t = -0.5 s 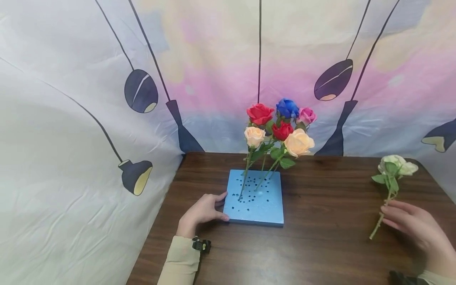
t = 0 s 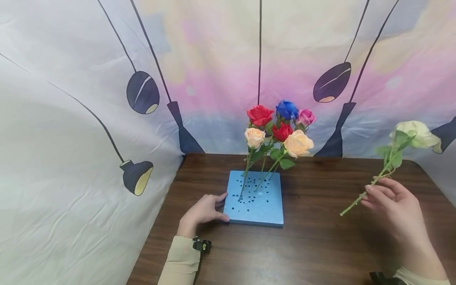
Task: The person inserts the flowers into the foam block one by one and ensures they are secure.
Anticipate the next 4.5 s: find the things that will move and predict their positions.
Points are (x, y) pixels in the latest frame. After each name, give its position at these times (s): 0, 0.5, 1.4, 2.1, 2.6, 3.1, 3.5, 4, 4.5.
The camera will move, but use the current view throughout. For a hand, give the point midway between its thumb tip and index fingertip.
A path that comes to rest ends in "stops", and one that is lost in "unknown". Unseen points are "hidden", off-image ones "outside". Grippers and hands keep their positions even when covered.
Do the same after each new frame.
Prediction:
white rose with green stem: (398, 153) (359, 130) (262, 162) (260, 163) (261, 160) (268, 160) (274, 162) (275, 162) (282, 164)
right hand: (366, 186) (323, 182) (252, 196) (248, 196) (248, 196) (250, 195) (251, 195) (251, 196) (254, 197)

